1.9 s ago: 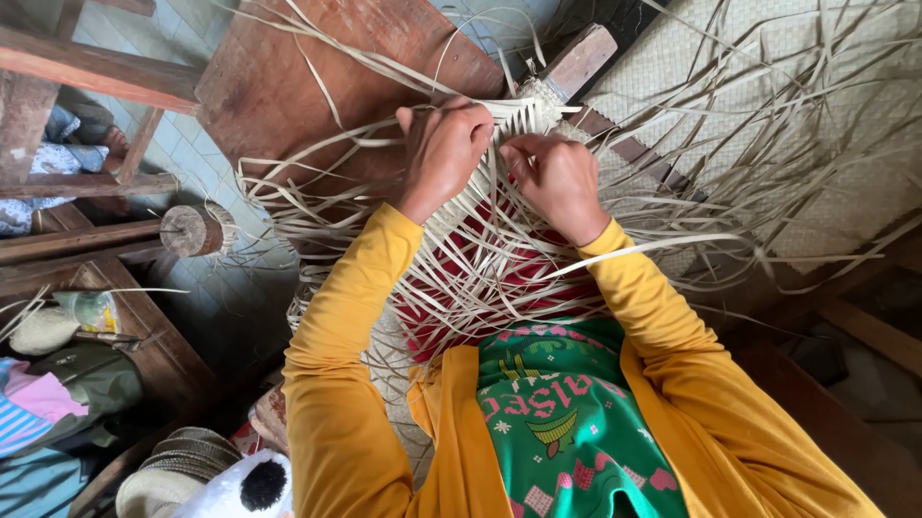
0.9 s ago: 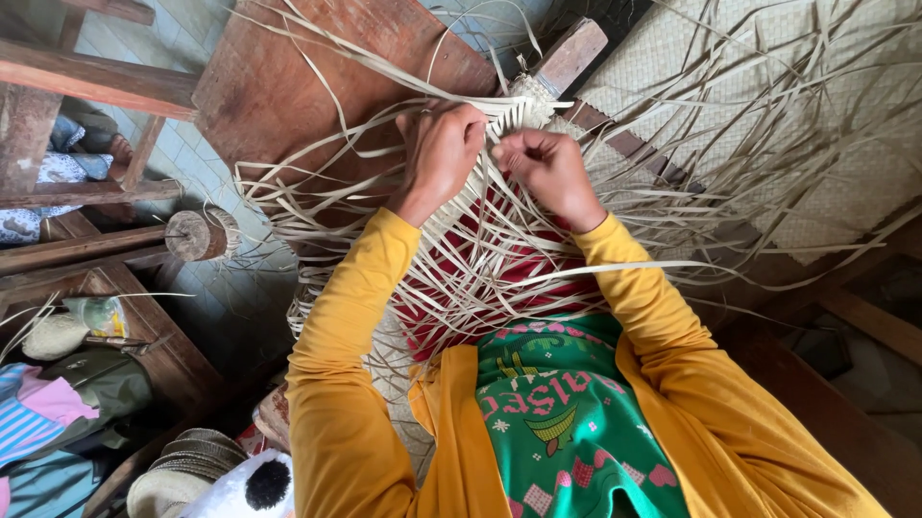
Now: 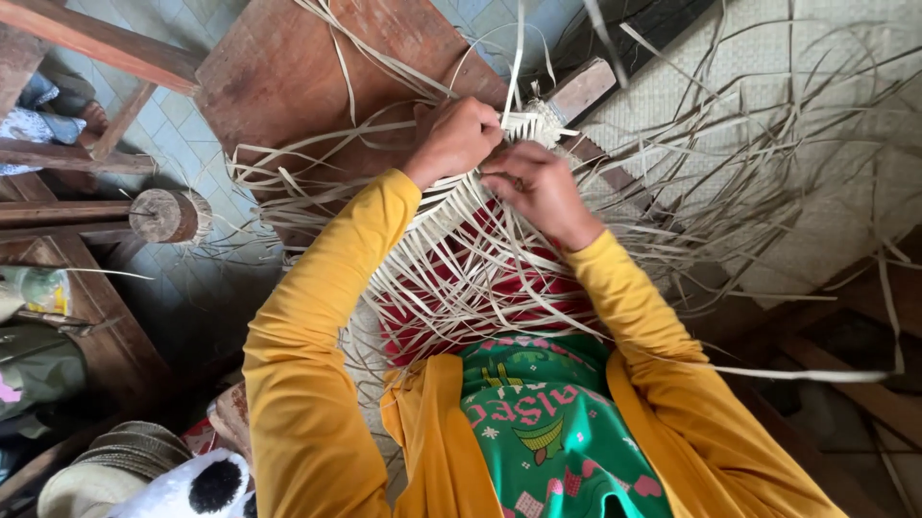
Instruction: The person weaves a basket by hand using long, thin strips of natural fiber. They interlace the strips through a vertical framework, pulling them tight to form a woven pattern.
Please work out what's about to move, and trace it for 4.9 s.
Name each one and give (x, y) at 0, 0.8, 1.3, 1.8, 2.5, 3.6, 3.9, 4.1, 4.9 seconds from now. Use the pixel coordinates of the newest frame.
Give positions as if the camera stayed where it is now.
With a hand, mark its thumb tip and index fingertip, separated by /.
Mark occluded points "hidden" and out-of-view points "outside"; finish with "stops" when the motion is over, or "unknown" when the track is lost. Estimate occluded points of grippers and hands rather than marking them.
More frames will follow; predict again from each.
partly woven fiber basket: (454, 223) (454, 218) (452, 221) (454, 220) (449, 226) (440, 225) (439, 228) (422, 238) (479, 236)
left hand: (496, 132)/(484, 151) (484, 115)/(472, 141) (489, 99)/(501, 107) (519, 90)/(510, 90) (519, 179)/(488, 185) outside unknown
right hand: (479, 184)/(483, 169) (526, 114)/(509, 113) (518, 113)/(511, 108) (514, 97)/(525, 79) (490, 142)/(470, 133) (524, 121)/(530, 122) (515, 122)/(520, 124) (510, 116)/(517, 116) (550, 110)/(555, 105)

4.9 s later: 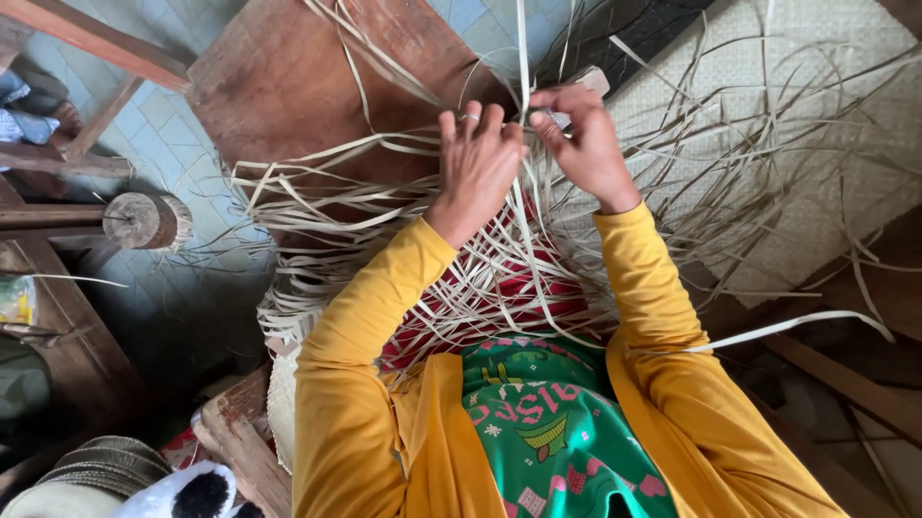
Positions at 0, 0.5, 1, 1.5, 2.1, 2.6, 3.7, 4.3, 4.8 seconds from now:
left hand: (525, 153)/(507, 138) (481, 148)/(486, 151) (486, 150)/(494, 155) (492, 153)/(491, 156) (487, 138)/(479, 156) (494, 140)/(487, 155) (507, 145)/(497, 157) (529, 129)/(505, 137) unknown
right hand: (529, 116)/(533, 113) (507, 115)/(519, 122) (497, 154)/(499, 168) (523, 111)/(520, 140) (506, 111)/(512, 114) (504, 159)/(511, 163) (527, 142)/(518, 152) (695, 31)/(605, 73) (736, 155)/(699, 121)

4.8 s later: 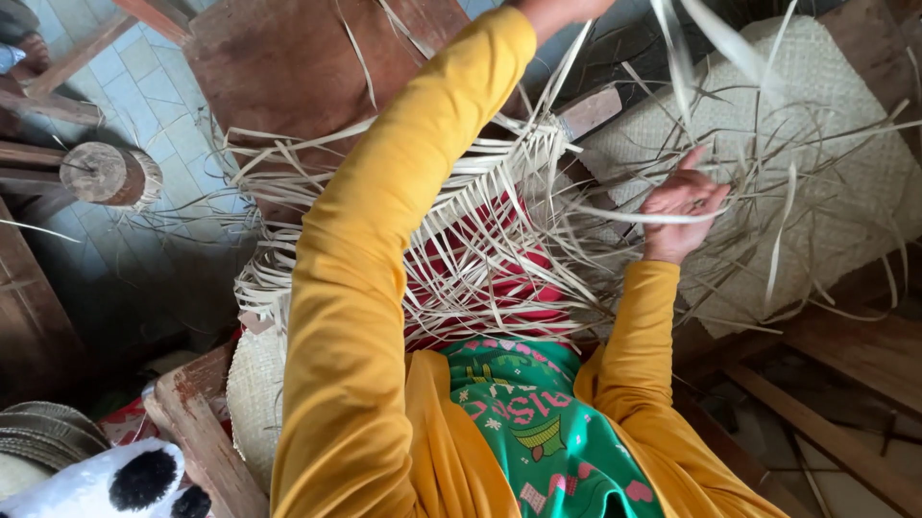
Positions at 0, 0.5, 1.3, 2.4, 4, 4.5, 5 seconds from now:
partly woven fiber basket: (458, 233) (454, 231) (447, 226) (458, 219) (432, 228) (460, 232) (463, 222)
right hand: (731, 180)/(702, 144) (657, 287)/(612, 263) (566, 115)/(553, 104) (567, 91)/(578, 76) (570, 97)/(577, 53) (558, 137)/(558, 136) (536, 126)/(528, 121)

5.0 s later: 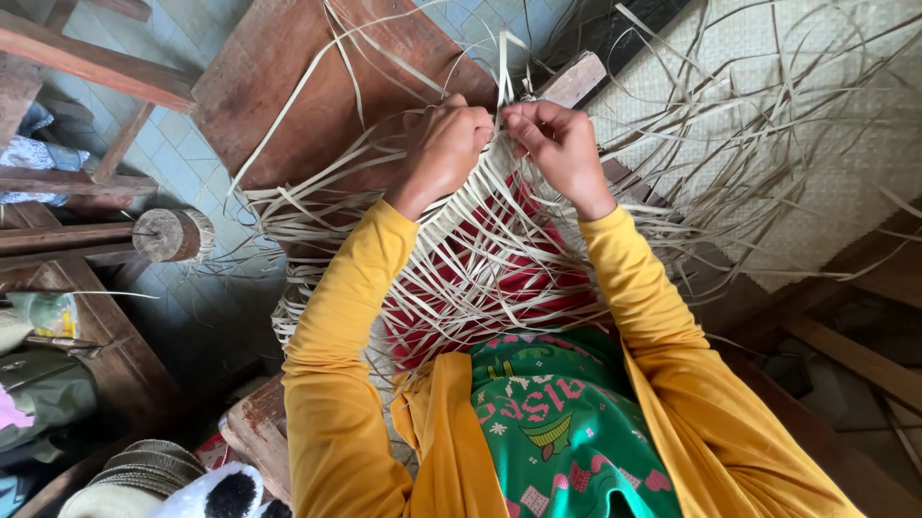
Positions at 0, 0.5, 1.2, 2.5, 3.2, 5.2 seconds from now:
partly woven fiber basket: (458, 230) (459, 230) (459, 224) (461, 224) (460, 224) (434, 230)
left hand: (472, 134)/(473, 153) (473, 145)/(470, 162) (477, 138)/(477, 146) (495, 129)/(487, 147) (491, 140)/(491, 150) outside/(486, 13)
right hand: (511, 120)/(503, 116) (491, 109)/(502, 103) (492, 148)/(495, 146) (500, 149)/(501, 151) (516, 97)/(515, 100) (492, 147)/(503, 125)

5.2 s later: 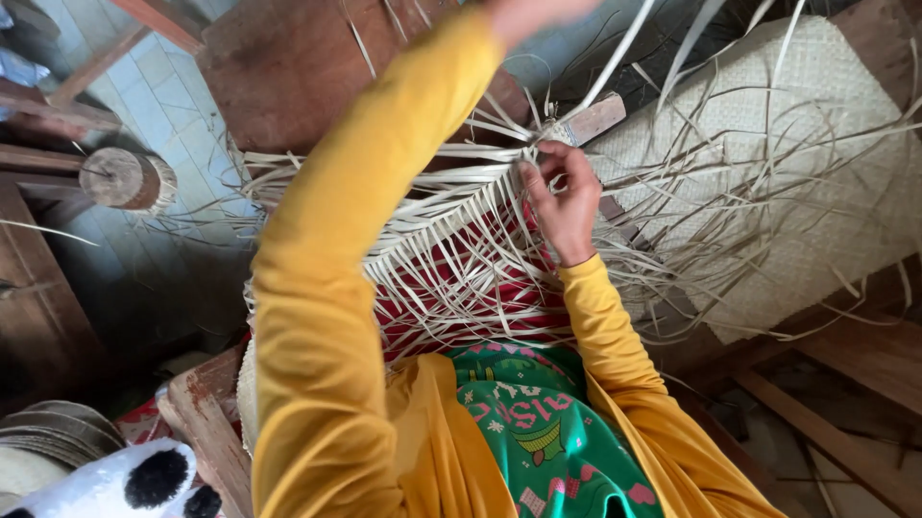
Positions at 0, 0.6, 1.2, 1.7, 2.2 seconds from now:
left hand: (568, 6)/(561, 38) (479, 146)/(507, 142) (487, 154)/(483, 161) (473, 151)/(483, 139) (484, 139)/(483, 133)
right hand: (522, 163)/(538, 145) (574, 152)/(583, 146) (546, 188)/(532, 176) (538, 204)/(529, 187) (535, 194)/(520, 178)

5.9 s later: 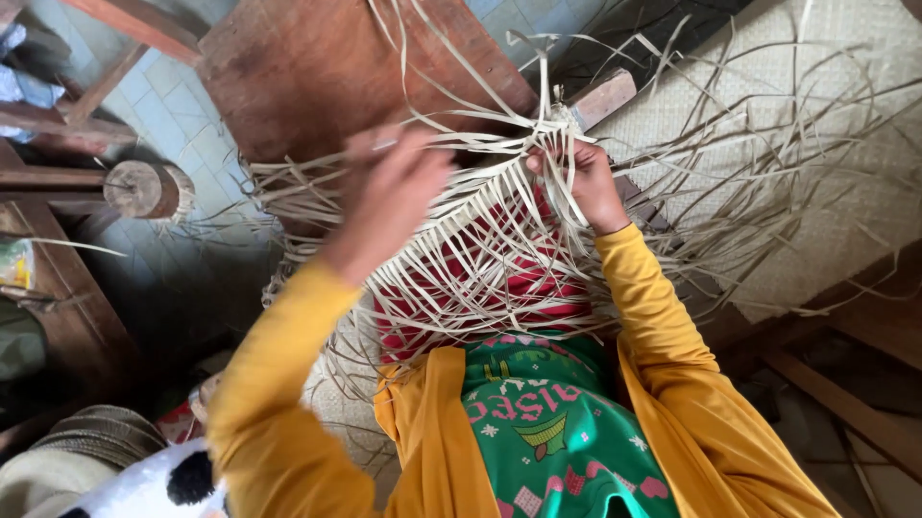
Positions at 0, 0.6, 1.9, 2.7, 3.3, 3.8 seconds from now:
partly woven fiber basket: (454, 223) (463, 229) (472, 218) (460, 199) (459, 197) (442, 202)
left hand: (433, 165)/(428, 174) (516, 145)/(500, 158) (549, 155)/(537, 130) (377, 270)/(404, 271) (379, 274)/(384, 264) (455, 180)/(458, 186)

